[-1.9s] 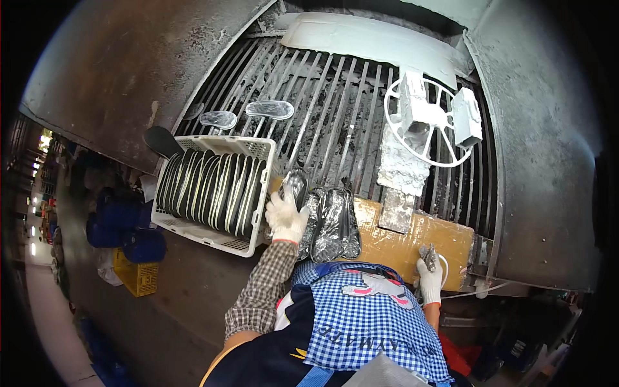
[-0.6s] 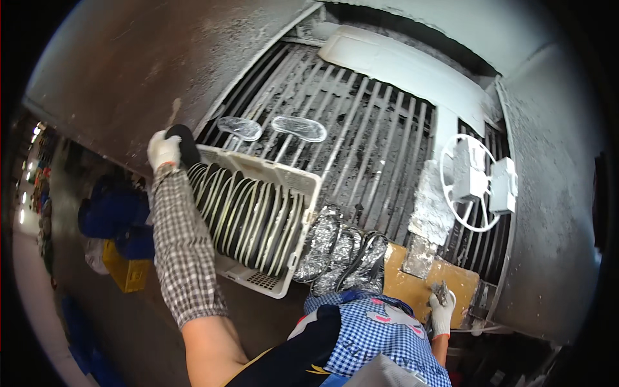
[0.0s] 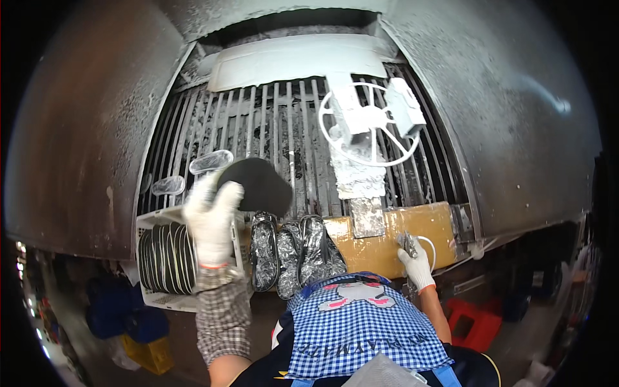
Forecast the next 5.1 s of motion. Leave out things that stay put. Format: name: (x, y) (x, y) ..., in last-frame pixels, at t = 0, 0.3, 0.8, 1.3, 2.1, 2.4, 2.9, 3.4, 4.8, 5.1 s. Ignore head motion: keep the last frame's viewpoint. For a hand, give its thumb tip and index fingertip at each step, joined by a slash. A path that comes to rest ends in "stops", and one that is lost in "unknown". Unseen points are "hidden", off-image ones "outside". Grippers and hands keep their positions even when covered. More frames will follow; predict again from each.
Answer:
metal spray gun: (407, 245) (411, 250) (419, 253) (425, 249) (424, 247) (424, 246) (425, 245) (425, 241) (433, 233) (428, 232)
black shoe sole with plastic film: (253, 187) (351, 220) (361, 226) (364, 223) (361, 233) (363, 213) (365, 216) (405, 216) (423, 171) (392, 90)
left hand: (235, 185)/(227, 170) (342, 207)/(336, 194) (361, 227)/(353, 212) (367, 221)/(345, 194) (358, 216)/(351, 212) (345, 218)/(341, 216) (343, 211)/(340, 209) (371, 216)/(379, 206) (379, 160)/(363, 135) (341, 83)/(320, 62)
right hand: (401, 252)/(403, 237) (404, 258)/(407, 245) (414, 258)/(417, 245) (419, 254)/(424, 241) (418, 251)/(425, 239) (418, 251)/(425, 238) (419, 251)/(426, 237) (419, 248)/(431, 224) (424, 240)/(432, 221) (419, 238)/(427, 220)

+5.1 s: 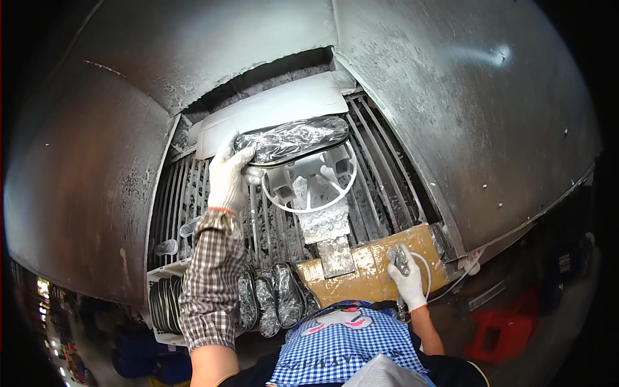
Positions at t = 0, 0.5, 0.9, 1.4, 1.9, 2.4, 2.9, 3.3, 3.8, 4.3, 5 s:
metal spray gun: (401, 259) (399, 263) (398, 262) (401, 261) (363, 216) (317, 191) (345, 179) (359, 177) (369, 174) (380, 170) (396, 181)
left hand: (250, 151)/(239, 133) (259, 144)/(254, 132) (256, 148)/(256, 144) (248, 158)/(240, 152) (312, 218)/(312, 206) (315, 214)/(321, 206) (318, 215)/(323, 209) (316, 215)/(323, 208) (316, 217)/(319, 205) (298, 217)/(305, 205) (270, 213)/(278, 205)
right hand: (390, 269)/(400, 247) (389, 271)/(398, 250) (389, 270)/(399, 248) (392, 267)/(400, 248) (360, 223)/(361, 194) (310, 207)/(307, 177) (340, 192)/(340, 166) (355, 186)/(357, 162) (366, 183)/(371, 157) (378, 175)/(382, 151) (395, 190)/(398, 164)

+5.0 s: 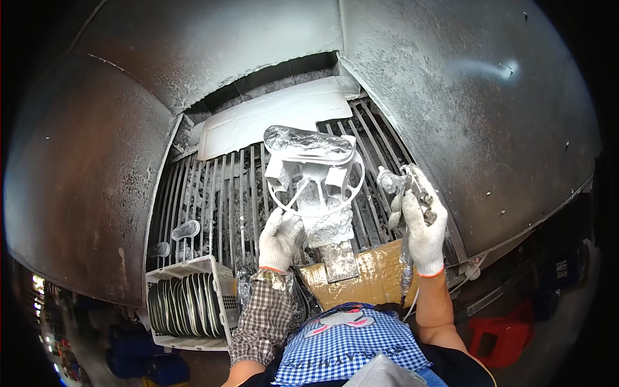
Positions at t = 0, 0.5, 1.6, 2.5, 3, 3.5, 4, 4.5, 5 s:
metal spray gun: (406, 187) (410, 194) (377, 182) (386, 174) (355, 185) (372, 176) (396, 178) (404, 185) (403, 196)
left hand: (276, 216)/(283, 209) (307, 221)/(317, 214) (254, 208)/(270, 202) (278, 220)/(290, 219) (288, 219)/(304, 212) (280, 218)/(295, 211) (266, 216)/(283, 208) (278, 214)/(291, 211) (284, 217)/(303, 210)
right hand: (405, 196)/(408, 171) (413, 199)/(410, 175) (376, 193)/(375, 169) (384, 179)/(387, 157) (350, 195)/(353, 166) (369, 187)/(373, 162) (391, 186)/(397, 161) (402, 197)/(405, 171) (409, 204)/(408, 176)

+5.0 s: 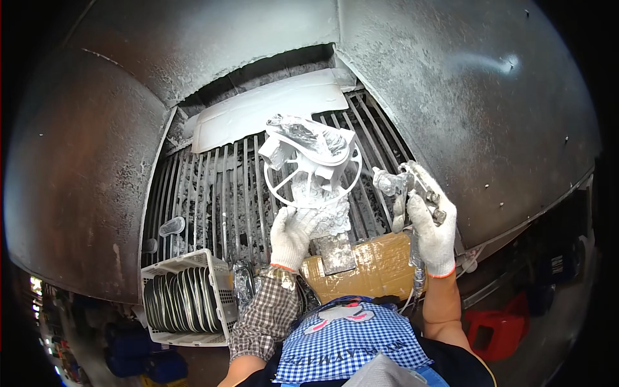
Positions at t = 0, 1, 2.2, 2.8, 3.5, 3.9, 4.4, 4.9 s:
metal spray gun: (404, 187) (376, 185) (396, 159) (390, 205) (401, 243) (394, 248) (381, 251) (384, 253)
black shoe sole with plastic film: (309, 139) (309, 139) (309, 139) (309, 139) (298, 135) (291, 137) (238, 215) (250, 210)
left hand: (281, 209)/(300, 201) (243, 194)/(258, 189) (280, 207)/(294, 197) (273, 210)/(284, 205) (322, 143)/(303, 144) (297, 141)/(304, 137) (241, 218)/(238, 213) (252, 213)/(258, 208)
right hand: (410, 194)/(409, 167) (379, 197)/(376, 169) (395, 165)/(399, 142) (391, 218)/(388, 190) (393, 258)/(397, 234) (389, 257)/(392, 243) (377, 260)/(377, 244) (377, 262)/(376, 246)

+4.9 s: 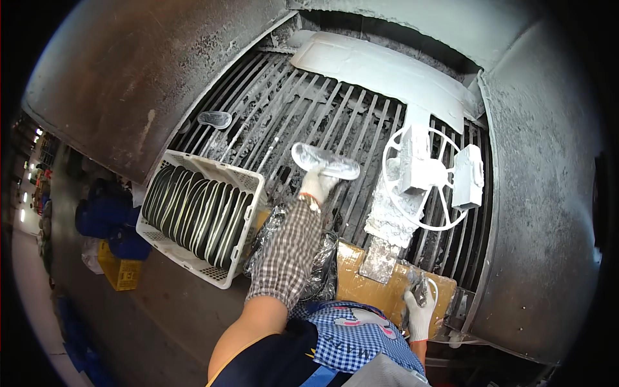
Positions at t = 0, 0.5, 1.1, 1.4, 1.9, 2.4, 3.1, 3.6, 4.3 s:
metal spray gun: (419, 288) (415, 285) (414, 290) (419, 291) (432, 296) (431, 296) (428, 295) (427, 296) (437, 289)
black shoe sole with plastic film: (322, 267) (322, 267) (322, 267) (325, 273) (475, 175) (450, 144) (442, 144) (450, 145) (456, 152)
left hand: (321, 163)/(327, 161) (336, 213)/(328, 204) (320, 244)/(321, 225) (338, 258)/(343, 237) (436, 135)/(433, 119) (415, 117)/(417, 107) (406, 125)/(391, 98) (452, 170)/(444, 149) (416, 153)/(445, 137)
right hand: (409, 293)/(416, 278) (405, 291)/(412, 275) (404, 295)/(416, 279) (411, 296)/(423, 280) (425, 299)/(432, 287) (422, 299)/(431, 285) (422, 297)/(430, 284) (420, 297)/(428, 284) (431, 293)/(445, 275)

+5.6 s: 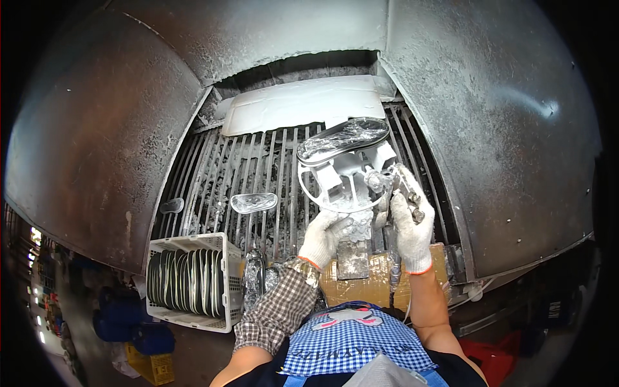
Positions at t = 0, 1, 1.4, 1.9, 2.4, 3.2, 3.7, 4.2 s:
metal spray gun: (395, 186) (423, 183) (420, 181) (440, 181) (442, 187) (441, 201) (427, 201) (408, 192)
left hand: (332, 212)/(340, 203) (327, 212)/(334, 207) (324, 212)/(334, 206) (309, 209)/(319, 202) (289, 201)/(299, 195) (318, 212)/(328, 204) (294, 202)/(305, 194) (278, 186)/(288, 182)
right hand: (394, 197)/(396, 172) (419, 187)/(425, 166) (419, 185)/(420, 165) (437, 185)/(442, 163) (445, 190)/(446, 169) (444, 207)/(443, 183) (427, 211)/(427, 185) (410, 201)/(407, 179)

